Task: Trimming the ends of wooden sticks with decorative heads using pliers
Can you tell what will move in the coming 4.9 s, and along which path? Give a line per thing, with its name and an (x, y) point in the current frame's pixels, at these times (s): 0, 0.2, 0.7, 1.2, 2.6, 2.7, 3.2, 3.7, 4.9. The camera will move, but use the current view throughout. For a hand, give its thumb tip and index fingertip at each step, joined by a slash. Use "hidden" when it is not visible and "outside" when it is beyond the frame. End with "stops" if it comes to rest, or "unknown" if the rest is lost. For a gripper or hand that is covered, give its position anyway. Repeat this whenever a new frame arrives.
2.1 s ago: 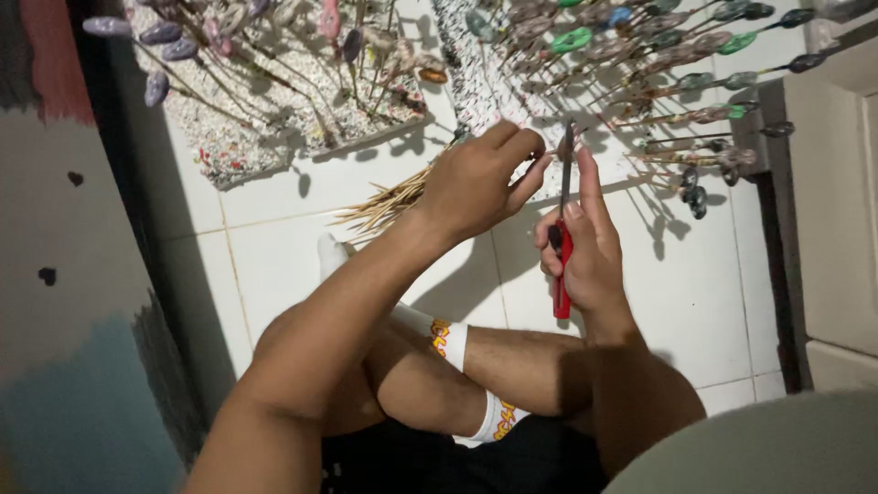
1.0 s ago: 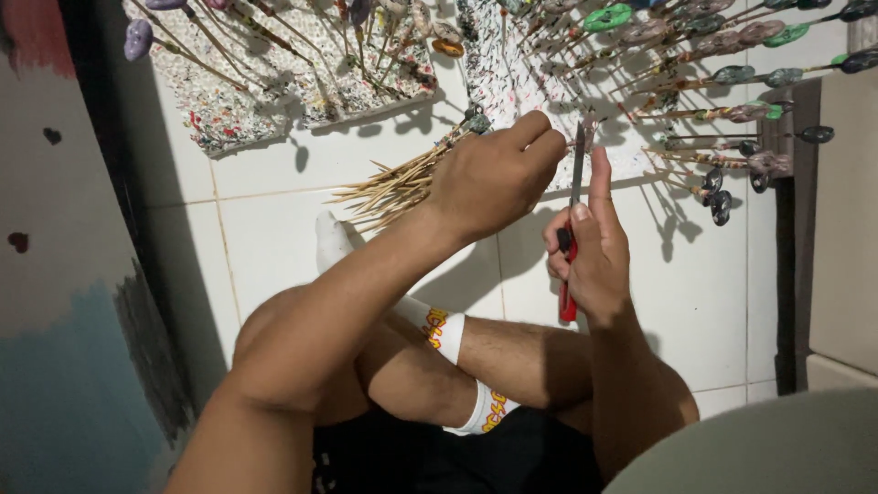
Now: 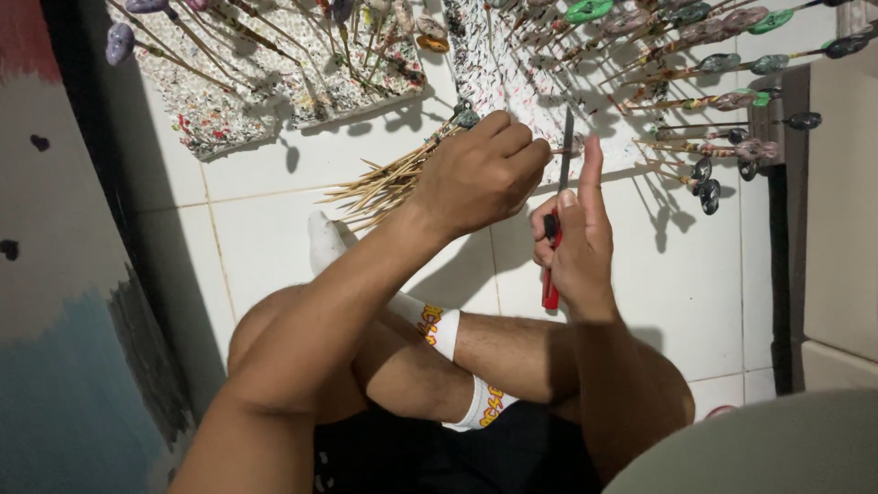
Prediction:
red utility knife: (556, 217) (551, 219) (549, 216) (548, 217) (559, 218) (559, 214) (596, 198) (600, 193) (599, 190)
stick with mauve head: (569, 151) (564, 143) (549, 121) (550, 123) (570, 158) (573, 155) (569, 183) (569, 185) (577, 186)
left hand: (538, 148)/(532, 154) (526, 138)/(516, 149) (521, 137)/(500, 154) (523, 140)/(508, 175) (527, 159)/(532, 156) (525, 162)/(529, 160) (551, 190)/(555, 178) (547, 192)/(547, 194) (557, 210)/(557, 191)
right hand: (570, 194)/(595, 141) (564, 194)/(588, 142) (559, 197)/(584, 143) (558, 198)/(581, 145) (566, 196)/(578, 139) (568, 196)/(571, 145) (574, 193)/(567, 176) (579, 193)/(572, 171) (591, 174)/(575, 190)

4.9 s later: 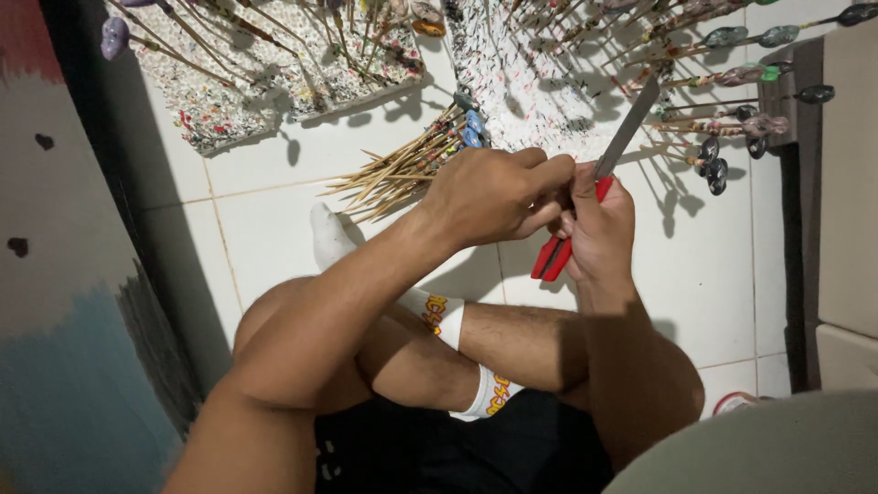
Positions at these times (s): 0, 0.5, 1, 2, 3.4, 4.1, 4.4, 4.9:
red utility knife: (599, 180) (620, 177) (622, 175) (609, 176) (651, 119) (696, 36) (755, 91) (688, 197)
stick with mauve head: (576, 176) (576, 175) (566, 165) (566, 162) (472, 106) hidden hidden hidden
stick with mauve head: hidden hidden hidden hidden hidden (680, 26) (722, 31) (646, 164)
left hand: (556, 201)/(555, 181) (554, 187)/(560, 173) (531, 174)/(531, 170) (533, 175)/(535, 161) (479, 112)/(461, 99) (484, 114)/(474, 93) (493, 107)/(483, 89) (586, 171)/(589, 118)
right hand: (591, 163)/(575, 180) (609, 159)/(586, 180) (580, 165)/(587, 156) (576, 166)/(574, 149) (609, 104)/(633, 68) (654, 34)/outside (718, 55)/(749, 28) (658, 179)/(667, 148)

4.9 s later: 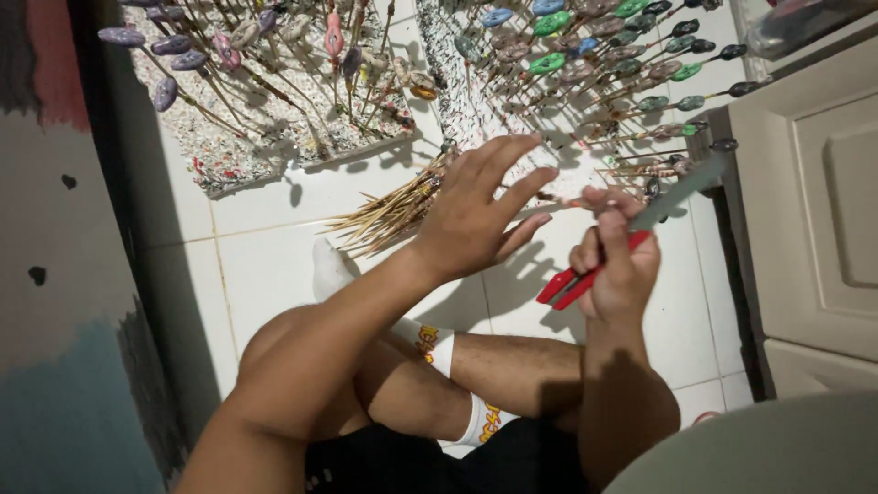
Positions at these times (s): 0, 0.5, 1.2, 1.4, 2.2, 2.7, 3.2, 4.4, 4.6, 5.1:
red utility knife: (634, 232) (571, 224) (531, 262) (529, 263) (541, 249) (534, 247) (527, 245) (528, 247) (559, 227) (559, 221)
stick with mauve head: (598, 206) (542, 189) (524, 168) (523, 168) (539, 207) (531, 202) (535, 187) (519, 173) (525, 203) (531, 210)
left hand: (549, 211)/(548, 168) (521, 195)/(522, 189) (500, 176)/(487, 178) (497, 174)/(485, 178) (515, 200)/(501, 218) (509, 191)/(497, 205) (501, 188)/(490, 197) (499, 185)/(485, 211) (505, 212)/(509, 207) (517, 225)/(506, 220)
right hand: (608, 218)/(613, 193) (588, 204)/(560, 180) (536, 248)/(541, 199) (535, 249)/(541, 201) (551, 226)/(562, 180) (543, 223)/(559, 180) (537, 228)/(554, 185) (536, 233)/(541, 184) (547, 219)/(550, 185) (532, 215)/(531, 202)

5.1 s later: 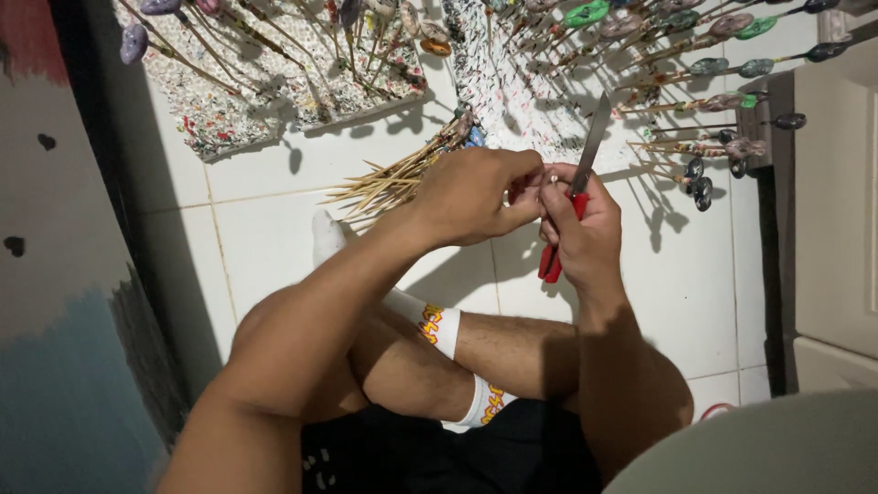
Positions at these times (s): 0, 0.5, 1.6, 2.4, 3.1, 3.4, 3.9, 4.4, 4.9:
red utility knife: (578, 193) (569, 194) (589, 194) (600, 191) (602, 191) (606, 190) (598, 190) (602, 193) (592, 208)
stick with mauve head: (547, 180) (552, 188) (560, 180) (566, 190) (568, 198) (568, 203) (560, 186) (557, 192) (553, 166)
left hand: (532, 197)/(519, 191) (533, 206)/(528, 201) (549, 194)/(548, 177) (548, 199)/(542, 184) (553, 214)/(557, 198) (553, 211)/(555, 201) (543, 193)/(537, 192) (533, 192)/(528, 191) (532, 177)/(515, 166)
right hand: (548, 185)/(548, 171) (551, 189)/(544, 174) (564, 185)/(563, 174) (583, 183)/(578, 165) (598, 189)/(575, 184) (604, 196)/(579, 183) (580, 185)/(566, 177) (573, 178)/(571, 176) (618, 186)/(588, 152)

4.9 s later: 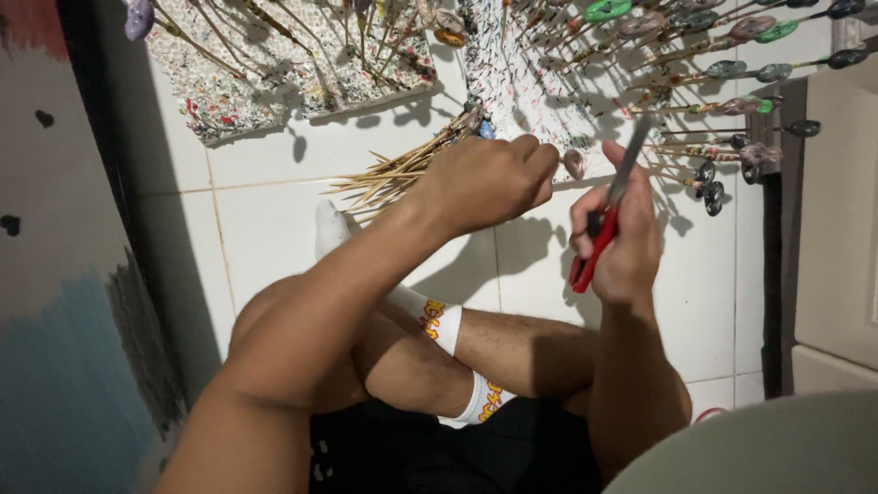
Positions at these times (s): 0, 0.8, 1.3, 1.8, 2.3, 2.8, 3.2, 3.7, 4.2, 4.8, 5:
red utility knife: (610, 209) (561, 221) (560, 214) (561, 214) (609, 194) (623, 194) (628, 193) (621, 188) (634, 181) (635, 166) (644, 102)
stick with mauve head: (572, 163) (571, 145) (570, 175) (567, 173) (574, 182) (581, 179) (582, 181) (578, 177) (491, 106) hidden hidden
left hand: (550, 173)/(533, 162) (550, 161)/(523, 174) (531, 184)/(533, 169) (535, 175)/(538, 162) (555, 194)/(552, 168) (561, 195)/(565, 181) (561, 191)/(554, 179) (547, 190)/(550, 173) (468, 113)/(467, 108) (493, 126)/(489, 95) (500, 121)/(498, 89)
right hand: (640, 188)/(609, 151) (571, 207)/(580, 156) (577, 196)/(585, 144) (578, 191)/(585, 146) (582, 189)/(582, 163) (595, 187)/(591, 173) (598, 183)/(601, 163) (593, 178)/(591, 163) (614, 169)/(607, 149) (595, 155)/(608, 133) (603, 80)/(613, 63)

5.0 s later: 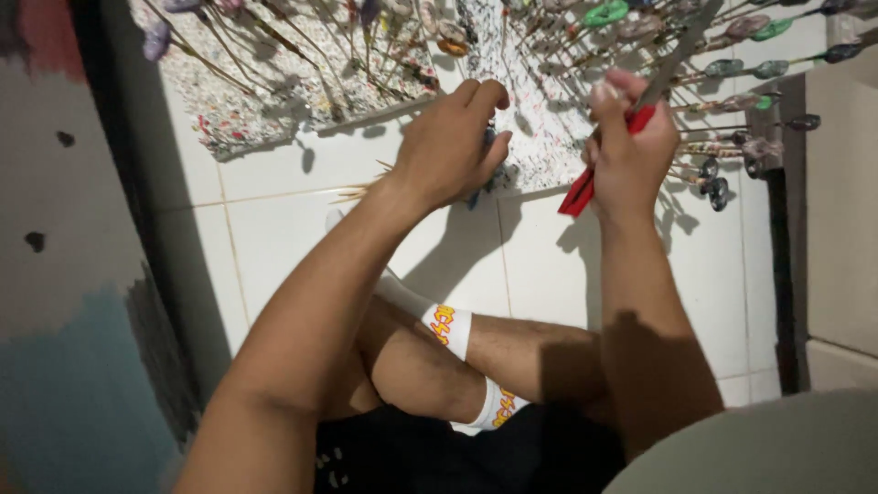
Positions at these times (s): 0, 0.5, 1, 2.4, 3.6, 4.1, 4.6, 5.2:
red utility knife: (639, 113) (655, 96) (732, 246) (557, 229) (559, 208) (550, 212) stops
stick with bright green head: (605, 14) (676, 10) (723, 216) (558, 121) (559, 159) (559, 156) (557, 150) (540, 123)
left hand: (501, 132)/(498, 102) (506, 114)/(509, 90) (584, 201)/(601, 160) (531, 138)/(531, 131) (537, 155)/(526, 167) (525, 145)/(518, 159) (521, 143)/(519, 151) (506, 140)/(506, 145)
right hand: (599, 92)/(608, 77) (664, 22)/(659, 33) (711, 228)/(719, 202) (566, 215)/(578, 159) (574, 190)/(597, 139) (564, 195)/(587, 142) (555, 199)/(575, 145) (556, 204)/(573, 149)

